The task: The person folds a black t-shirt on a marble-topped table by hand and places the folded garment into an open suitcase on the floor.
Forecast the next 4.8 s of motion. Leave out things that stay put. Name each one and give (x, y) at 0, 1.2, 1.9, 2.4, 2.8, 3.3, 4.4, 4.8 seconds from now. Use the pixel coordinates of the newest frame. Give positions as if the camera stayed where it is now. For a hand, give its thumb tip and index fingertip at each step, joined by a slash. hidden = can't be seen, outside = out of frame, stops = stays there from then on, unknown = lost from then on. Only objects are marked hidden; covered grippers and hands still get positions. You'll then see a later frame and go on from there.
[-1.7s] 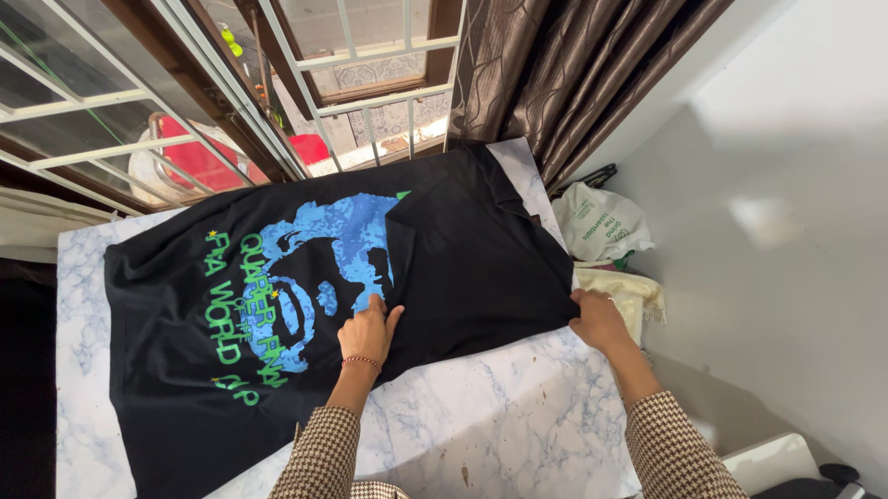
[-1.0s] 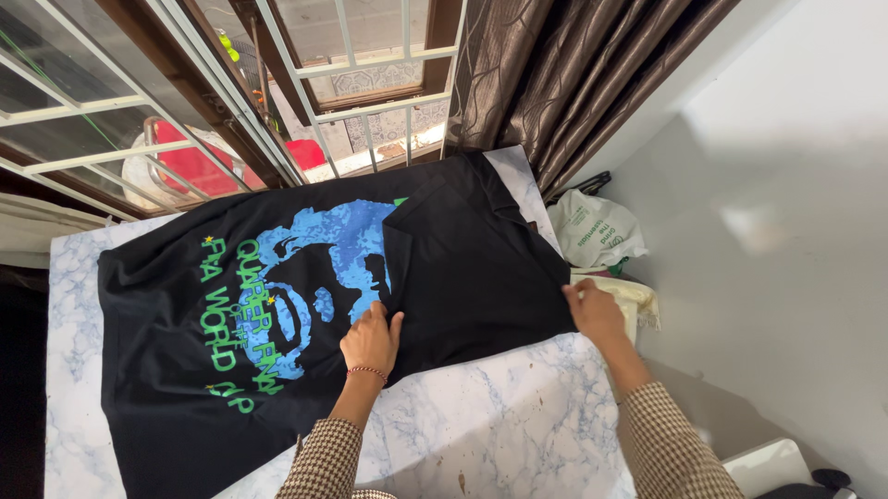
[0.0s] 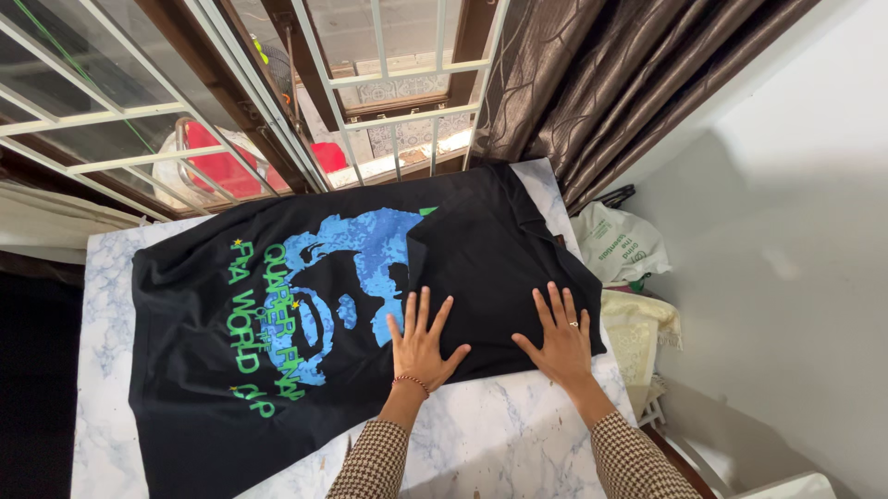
black t-shirt with blue and green print: (358, 302) (352, 304) (352, 315) (334, 330) (327, 322) (346, 306) (337, 306) (324, 303)
left hand: (469, 347)/(449, 295) (434, 344)/(397, 307) (335, 424)/(309, 403) (205, 494)/(207, 478) (124, 407)/(129, 391) (144, 387)/(137, 390) (180, 399)/(167, 362) (195, 395)/(169, 353)
right hand: (513, 336)/(536, 291) (428, 327)/(431, 287) (350, 394)/(351, 385) (330, 393)/(329, 387) (326, 342)/(326, 335) (337, 321)/(340, 307) (235, 395)/(243, 341) (220, 397)/(224, 341)

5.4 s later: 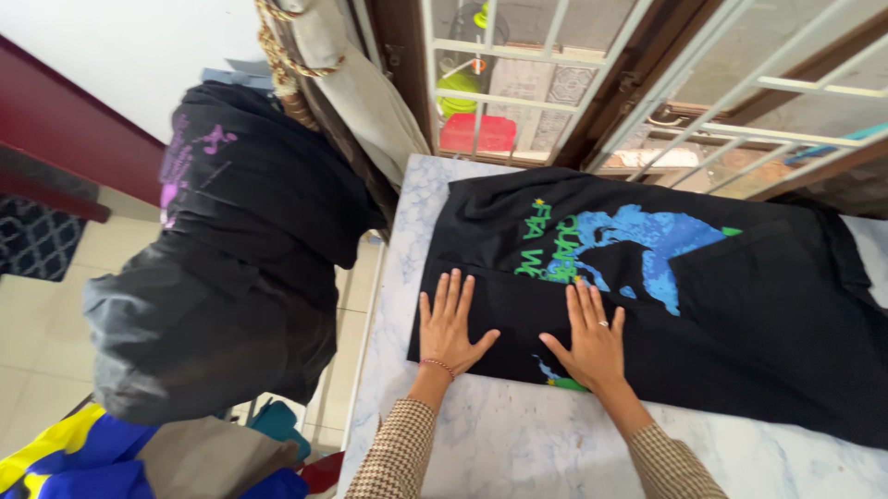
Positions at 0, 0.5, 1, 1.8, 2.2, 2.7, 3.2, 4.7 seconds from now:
black t-shirt with blue and green print: (641, 288) (649, 305) (640, 329) (640, 365) (631, 368) (644, 364) (653, 371) (647, 384)
left hand: (496, 332)/(467, 275) (495, 355)/(463, 297) (487, 400)/(450, 345) (489, 434)/(449, 381) (642, 464)/(625, 409) (712, 461)/(672, 402) (713, 478)/(680, 413) outside
right hand: (542, 337)/(573, 287) (542, 355)/(573, 306) (534, 397)/(560, 343) (536, 436)/(563, 381) (638, 419)/(663, 374) (769, 402)/(788, 357) (780, 427)/(809, 384) (782, 459)/(815, 417)

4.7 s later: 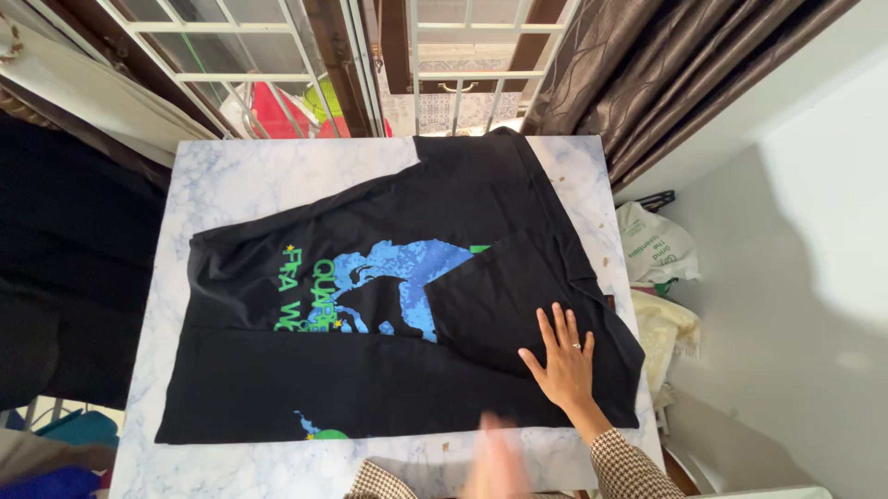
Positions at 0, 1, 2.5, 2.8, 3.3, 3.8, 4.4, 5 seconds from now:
black t-shirt with blue and green print: (409, 312) (423, 313) (426, 311) (425, 311) (431, 304) (425, 308) (417, 302) (420, 294)
left hand: (534, 484)/(529, 375) (493, 379)/(470, 331) (458, 303)/(452, 282) (458, 271)/(453, 263) (520, 340)/(509, 296) (521, 370)/(500, 316) (454, 269)/(433, 244) (466, 325)/(469, 316)
right hand: (523, 353)/(543, 311) (528, 356)/(554, 312) (553, 281)/(562, 268) (567, 253)/(574, 250) (540, 325)/(553, 287) (575, 357)/(606, 317) (542, 249)/(560, 223) (579, 301)/(575, 297)

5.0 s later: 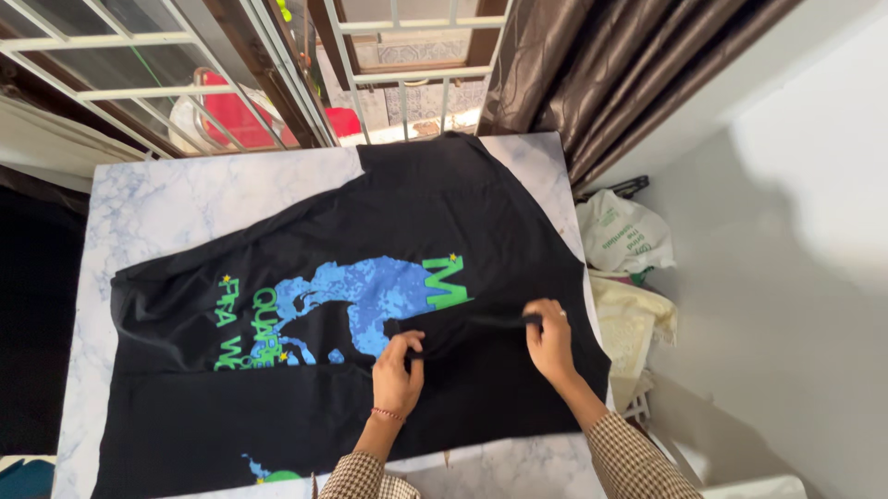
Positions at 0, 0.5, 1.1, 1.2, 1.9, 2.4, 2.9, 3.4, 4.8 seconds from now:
black t-shirt with blue and green print: (364, 326) (367, 331) (367, 336) (369, 333) (366, 335) (364, 333) (362, 335) (359, 333) (336, 332)
left hand: (415, 355)/(416, 346) (431, 421)/(432, 417) (477, 391)/(468, 350) (480, 391)/(463, 344) (475, 400)/(458, 352) (373, 374)/(367, 368) (365, 369)/(356, 357) (317, 377)/(306, 370) (226, 438)/(189, 388)
right hand: (532, 317)/(528, 313) (553, 398)/(553, 399) (497, 368)/(505, 331) (487, 369)/(503, 328) (491, 375)/(513, 331) (396, 374)/(389, 356) (387, 360)/(392, 339) (331, 407)/(341, 356) (230, 435)/(242, 374)

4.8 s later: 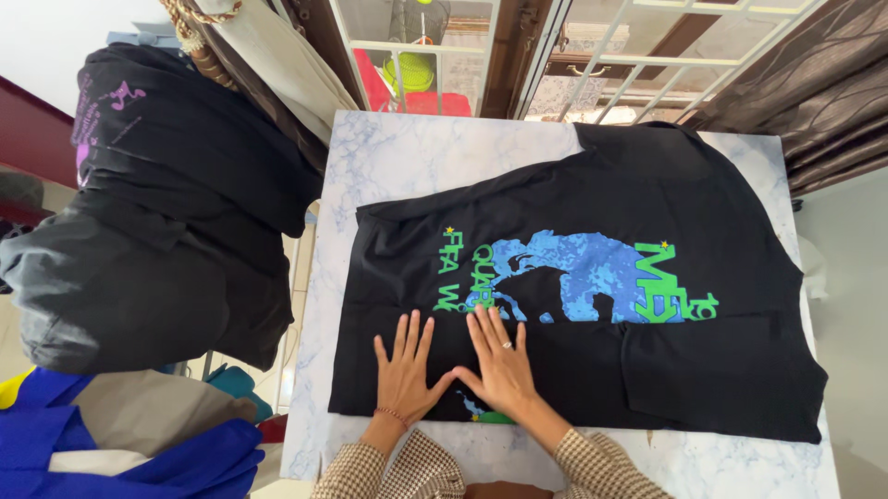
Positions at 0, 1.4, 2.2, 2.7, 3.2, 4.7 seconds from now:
black t-shirt with blue and green print: (580, 291) (585, 298) (592, 297) (590, 303) (569, 294) (582, 338)
left hand: (454, 371)/(428, 317) (678, 396)/(666, 335) (672, 405)/(653, 338) (663, 334)/(650, 281) (609, 210)/(601, 173) (620, 329)/(599, 327)
right hand: (457, 369)/(475, 314) (701, 361)/(738, 318) (706, 373)/(737, 327) (724, 313)/(749, 277) (704, 211)/(722, 184) (761, 334)/(764, 340)

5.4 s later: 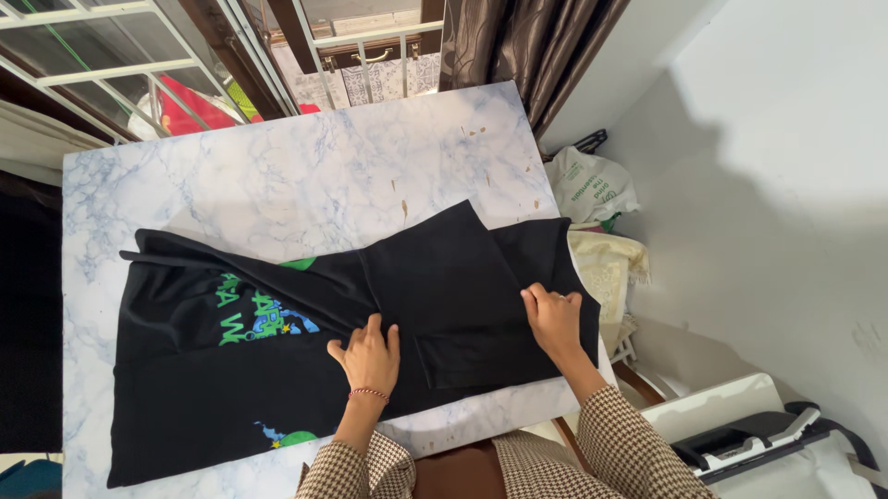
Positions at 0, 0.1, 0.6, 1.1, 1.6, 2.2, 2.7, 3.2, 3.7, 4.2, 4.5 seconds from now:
left hand: (393, 326)/(379, 319) (395, 323)/(379, 321) (382, 287)/(364, 286) (385, 317)/(379, 301) (378, 282)/(360, 255) (382, 243)/(377, 243) (388, 244)/(372, 226) (456, 288)/(430, 237) (394, 299)/(369, 269) (386, 307)/(397, 288) (403, 300)/(404, 278)
right hand: (524, 289)/(531, 298) (522, 292)/(529, 296) (481, 255)/(496, 249) (502, 280)/(511, 282) (503, 260)/(510, 250) (493, 224)/(492, 219) (500, 227)/(502, 209) (494, 248)/(518, 206) (503, 284)/(518, 270) (509, 303)/(514, 286) (500, 290)/(511, 260)

